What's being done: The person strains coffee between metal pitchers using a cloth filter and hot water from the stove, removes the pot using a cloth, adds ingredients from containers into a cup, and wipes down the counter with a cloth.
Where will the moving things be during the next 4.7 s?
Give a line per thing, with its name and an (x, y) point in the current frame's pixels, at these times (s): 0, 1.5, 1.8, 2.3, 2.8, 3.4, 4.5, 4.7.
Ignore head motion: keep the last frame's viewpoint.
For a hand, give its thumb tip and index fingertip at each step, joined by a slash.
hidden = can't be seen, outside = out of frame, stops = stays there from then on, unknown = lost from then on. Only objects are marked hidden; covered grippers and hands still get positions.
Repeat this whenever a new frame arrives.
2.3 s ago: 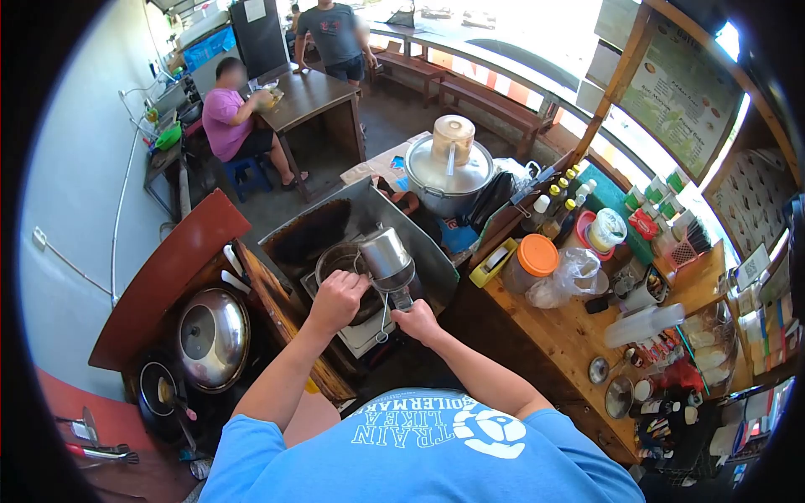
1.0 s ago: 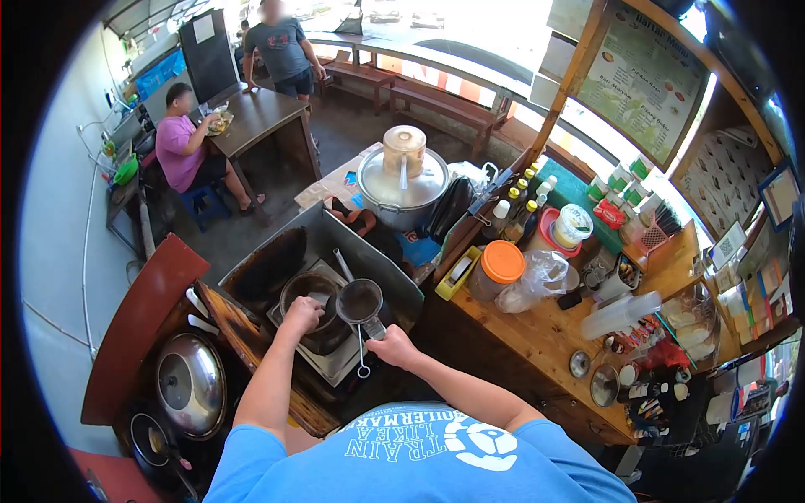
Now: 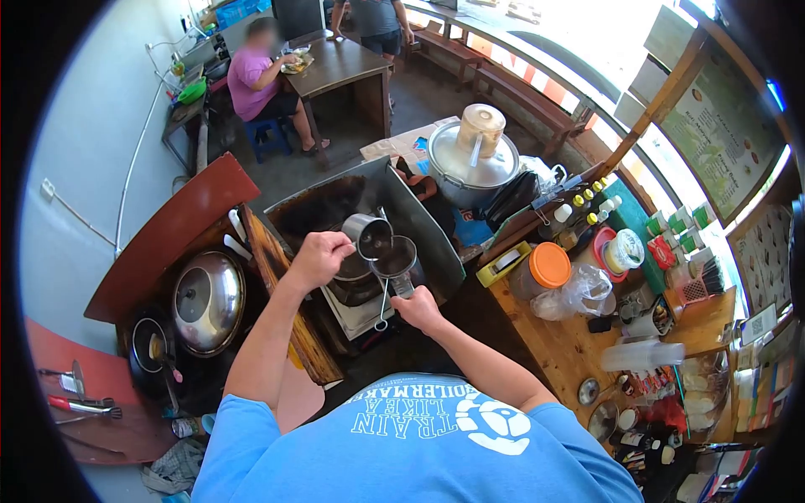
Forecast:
small steel mug: (367, 235) (355, 244) (363, 255) (376, 230) (505, 333) (576, 369) (282, 404) (281, 407)
long-spouted metal pitcher with cloth filter: (395, 265) (401, 270) (401, 268) (412, 275) (491, 352) (584, 406) (590, 365) (589, 366)
left hand: (352, 248)/(348, 249) (356, 256)/(356, 259) (354, 257)/(350, 259) (352, 236)/(349, 242) (467, 364)/(468, 359) (554, 389)/(551, 391) (283, 418)/(291, 421) (267, 408)/(266, 412)
right hand: (395, 300)/(406, 308) (404, 304)/(410, 315) (401, 302)/(407, 314) (411, 312)/(417, 323) (486, 388)/(491, 399) (568, 430)/(572, 440) (594, 372)/(589, 381) (592, 374)/(588, 379)

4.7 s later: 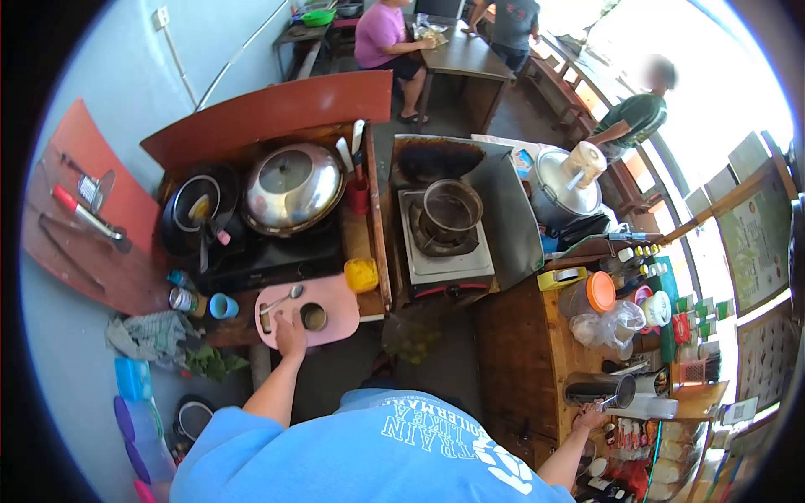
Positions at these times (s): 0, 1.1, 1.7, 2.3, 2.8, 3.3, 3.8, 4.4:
small steel mug: (313, 317) (316, 317) (364, 239) (473, 210) (465, 210) (481, 197) (541, 207) (537, 222)
long-spouted metal pitcher with cloth filter: (601, 390) (605, 391) (606, 392) (610, 393) (591, 363) (545, 293) (528, 249) (529, 257)
left hand: (300, 311)/(293, 316) (305, 331)/(299, 317) (334, 255)/(324, 272) (469, 206)/(463, 207) (461, 218)/(458, 217) (466, 189)/(459, 196) (525, 210)/(522, 206) (507, 227)/(512, 221)
right hand: (600, 398)/(596, 402) (601, 397)/(595, 403) (598, 404)/(594, 408) (597, 419)/(597, 428) (581, 399)/(585, 407) (537, 333)/(540, 340) (522, 285)/(524, 296) (527, 288)/(534, 299)

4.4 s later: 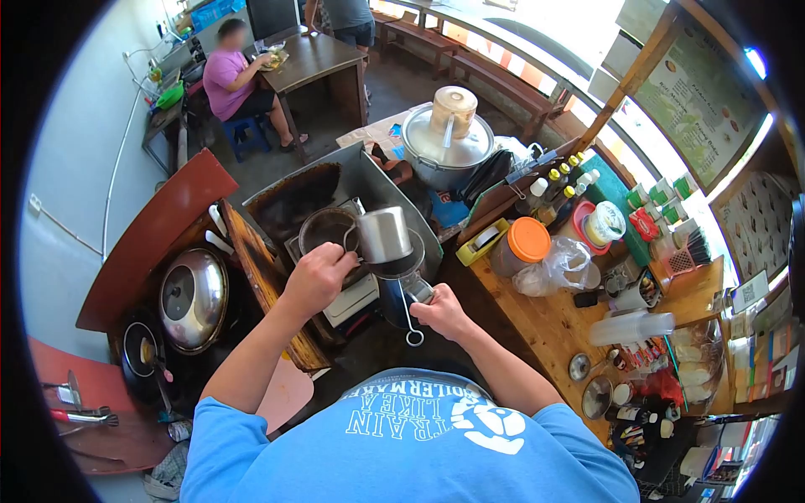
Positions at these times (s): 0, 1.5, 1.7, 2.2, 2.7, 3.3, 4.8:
small steel mug: (384, 236) (329, 236) (328, 235) (326, 237) (327, 237) hidden (330, 235)
long-spouted metal pitcher with cloth filter: (399, 274) (373, 273) (371, 272) (372, 271) (372, 270) (374, 270) (384, 274)
left hand: (347, 266)/(349, 258) (318, 247)/(319, 254) stops
right hand: (413, 309)/(426, 317) (391, 291)/(405, 297) (390, 290)/(404, 295) (388, 288)/(405, 294) (389, 287)/(407, 293) (389, 286)/(408, 292) (406, 309)/(416, 315)

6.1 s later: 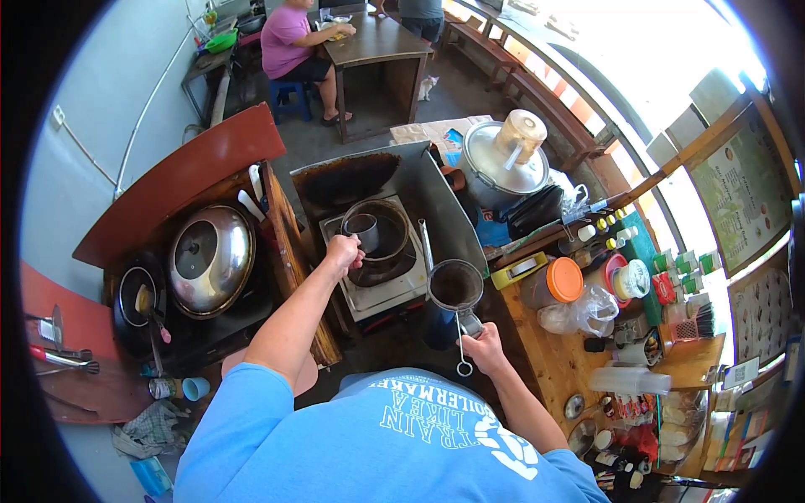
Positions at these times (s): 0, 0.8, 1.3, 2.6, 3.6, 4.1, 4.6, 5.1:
small steel mug: (362, 231) (362, 226) (365, 224) (385, 222) (386, 219) (387, 223) stops
long-spouted metal pitcher with cloth filter: (452, 298) (461, 296) (464, 295) hidden (483, 304) stops
left hand: (355, 233)/(361, 244) (354, 226)/(359, 237) (357, 221)/(362, 232) (381, 216)/(376, 229) (381, 214)/(373, 230) (380, 220)/(374, 231) stops

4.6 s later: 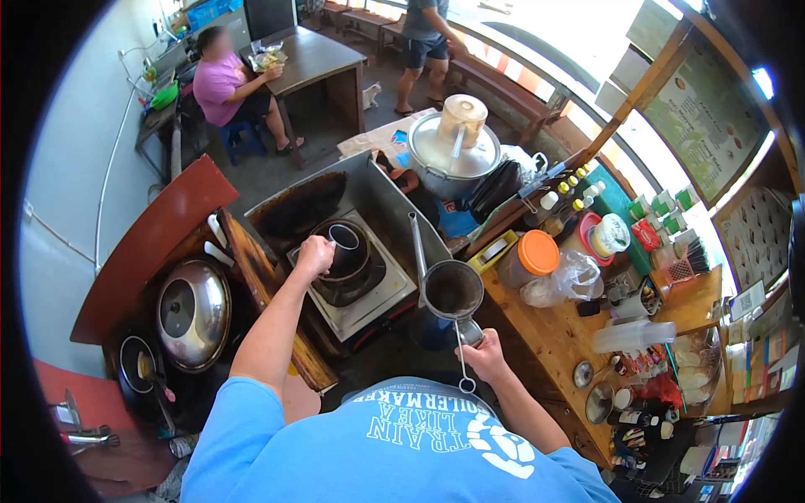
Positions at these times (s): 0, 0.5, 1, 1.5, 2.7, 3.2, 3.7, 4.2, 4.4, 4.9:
small steel mug: (343, 243) (345, 244) (347, 246) (342, 253) (316, 260) (302, 257) (293, 249) (289, 237) (288, 232) (307, 249)
long-spouted metal pitcher with cloth filter: (448, 302) (447, 303) (443, 301) (441, 300) (432, 302) (428, 301) (428, 300) (427, 299) stops
left hand: (334, 243)/(331, 253) (338, 243)/(334, 250) (339, 246)/(334, 247) (332, 254)/(329, 252) (304, 263)/(301, 261) (292, 259)/(287, 259) (285, 251)/(279, 251) (280, 239)/(275, 239) (280, 235)/(274, 236) (300, 252)/(293, 254)
right hand: (458, 350)/(466, 358) (457, 350)/(464, 359) (454, 346)/(463, 355) (453, 345)/(461, 354) (448, 345)/(458, 353) (444, 345)/(456, 353) (443, 346)/(451, 354) (444, 344)/(455, 351) (443, 343)/(453, 351) (440, 340)/(445, 348)

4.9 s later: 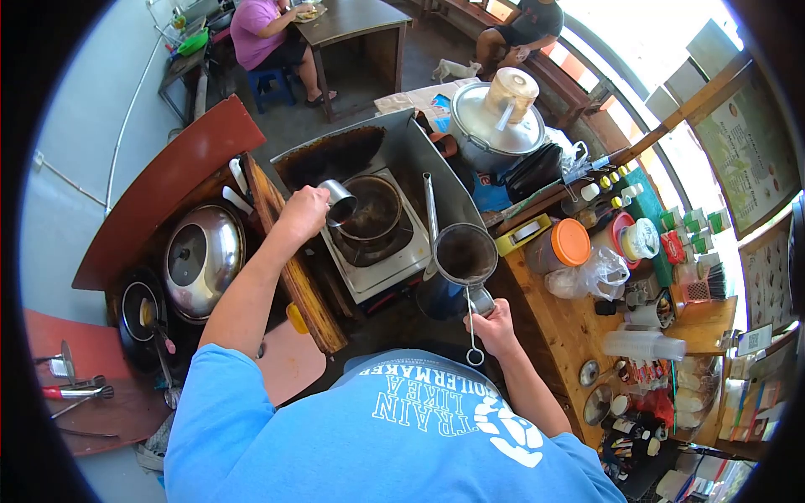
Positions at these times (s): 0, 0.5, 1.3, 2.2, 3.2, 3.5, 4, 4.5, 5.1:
small steel mug: (336, 202) (342, 210) (371, 185) (375, 210) (518, 226) (607, 301) (654, 346) (578, 325) (576, 322)
long-spouted metal pitcher with cloth filter: (459, 268) (456, 268) (470, 273) (471, 277) (483, 265) (542, 308) (607, 374) (612, 371) (615, 335)
left hand: (329, 206)/(321, 206) (332, 215)/(328, 214) (370, 203)/(367, 206) (371, 222)/(371, 219) (475, 233)/(470, 226) (535, 312)/(549, 304) (618, 345)/(618, 343) (560, 330)/(554, 332) (456, 385)/(448, 370)
right hand: (468, 318)/(472, 328) (467, 319)/(477, 329) (474, 325)/(483, 335) (473, 327)/(481, 337) (481, 311)/(487, 324) (533, 354)/(538, 364) (583, 411)/(584, 420) (590, 395)/(586, 402) (599, 354)/(596, 357)

